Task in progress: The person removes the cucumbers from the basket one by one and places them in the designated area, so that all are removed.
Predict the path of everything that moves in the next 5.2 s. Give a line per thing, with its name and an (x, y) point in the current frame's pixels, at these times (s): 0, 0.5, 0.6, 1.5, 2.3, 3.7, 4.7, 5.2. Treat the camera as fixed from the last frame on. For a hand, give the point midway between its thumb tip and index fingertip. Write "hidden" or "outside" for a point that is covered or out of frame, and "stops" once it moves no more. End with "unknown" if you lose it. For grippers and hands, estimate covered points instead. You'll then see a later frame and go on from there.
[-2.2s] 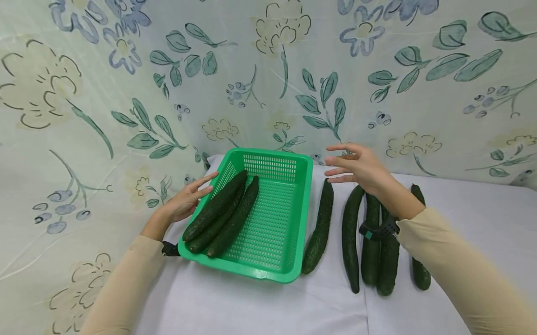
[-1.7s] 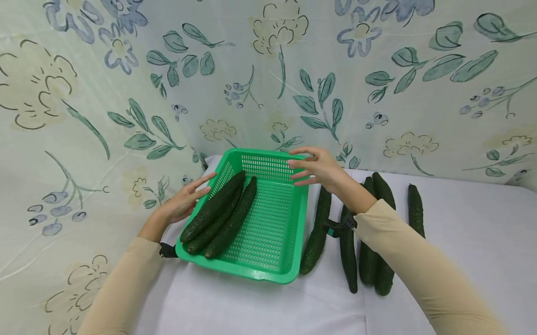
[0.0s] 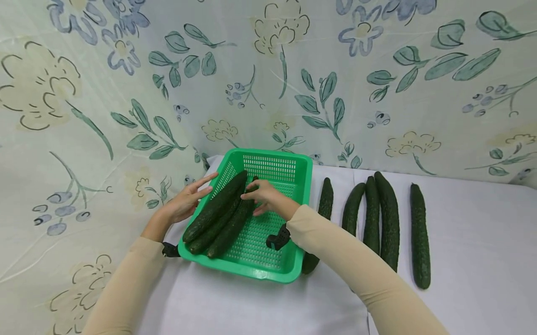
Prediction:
dark green cucumber: (236, 221) (236, 221) (236, 221) (235, 222) (240, 219) (241, 213) (251, 210) (267, 209)
right hand: (247, 192) (244, 198) (244, 199) (244, 199) (248, 194) (248, 188) (257, 183) (273, 181)

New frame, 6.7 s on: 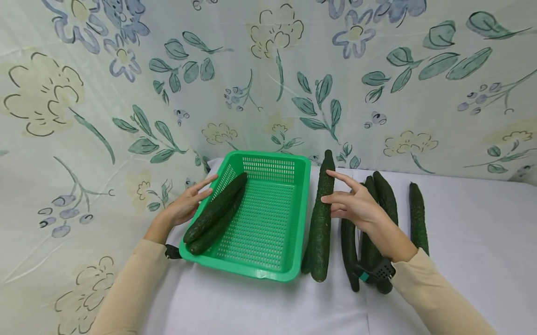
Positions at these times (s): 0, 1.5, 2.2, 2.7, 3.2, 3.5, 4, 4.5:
dark green cucumber: (322, 216) (378, 218) (414, 217) (433, 221) (443, 229) (444, 234) stops
right hand: (330, 184) (391, 191) (430, 191) (443, 196) (451, 201) (451, 206) (450, 207) (446, 208)

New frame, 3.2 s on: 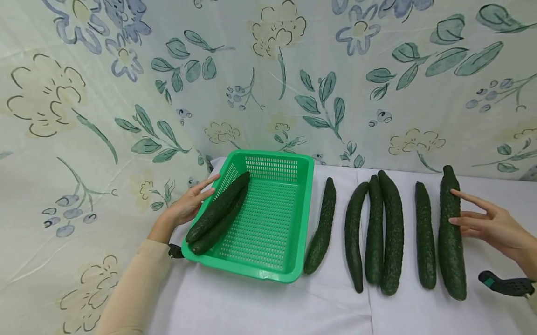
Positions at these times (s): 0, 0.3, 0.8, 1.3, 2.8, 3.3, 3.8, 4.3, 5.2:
right hand: (459, 201) (459, 206) (457, 207) (454, 208) (455, 207) (451, 189) (423, 170) (381, 159) (310, 154)

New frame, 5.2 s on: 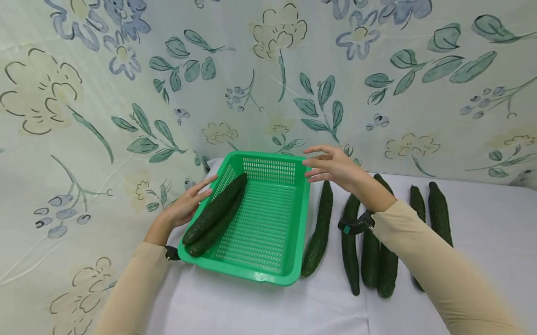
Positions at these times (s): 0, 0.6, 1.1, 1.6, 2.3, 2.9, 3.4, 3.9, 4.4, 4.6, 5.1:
dark green cucumber: (215, 208) (215, 208) (215, 208) (215, 208) (215, 208) (215, 209) (215, 209) (216, 205) (220, 205) (224, 204) (237, 203)
right hand: (309, 156) (273, 164) (256, 173) (242, 182) (232, 185) (229, 186) (231, 186) (233, 182) (236, 179) (240, 177) (249, 173)

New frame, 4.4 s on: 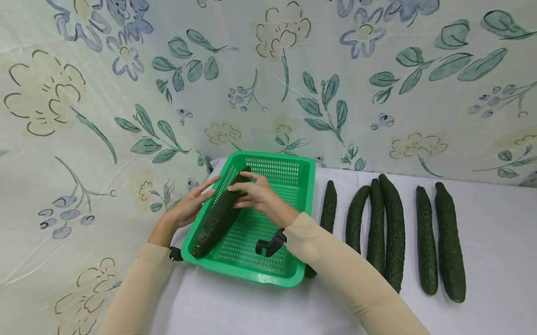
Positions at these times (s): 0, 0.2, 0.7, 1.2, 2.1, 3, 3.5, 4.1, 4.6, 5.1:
dark green cucumber: (222, 206) (227, 205) (240, 204) (254, 205) (302, 202) (343, 206) (361, 208) (386, 214) (406, 222) (434, 226)
right hand: (239, 180) (242, 178) (252, 173) (265, 172) (313, 169) (352, 174) (371, 177) (396, 183) (415, 191) (444, 195)

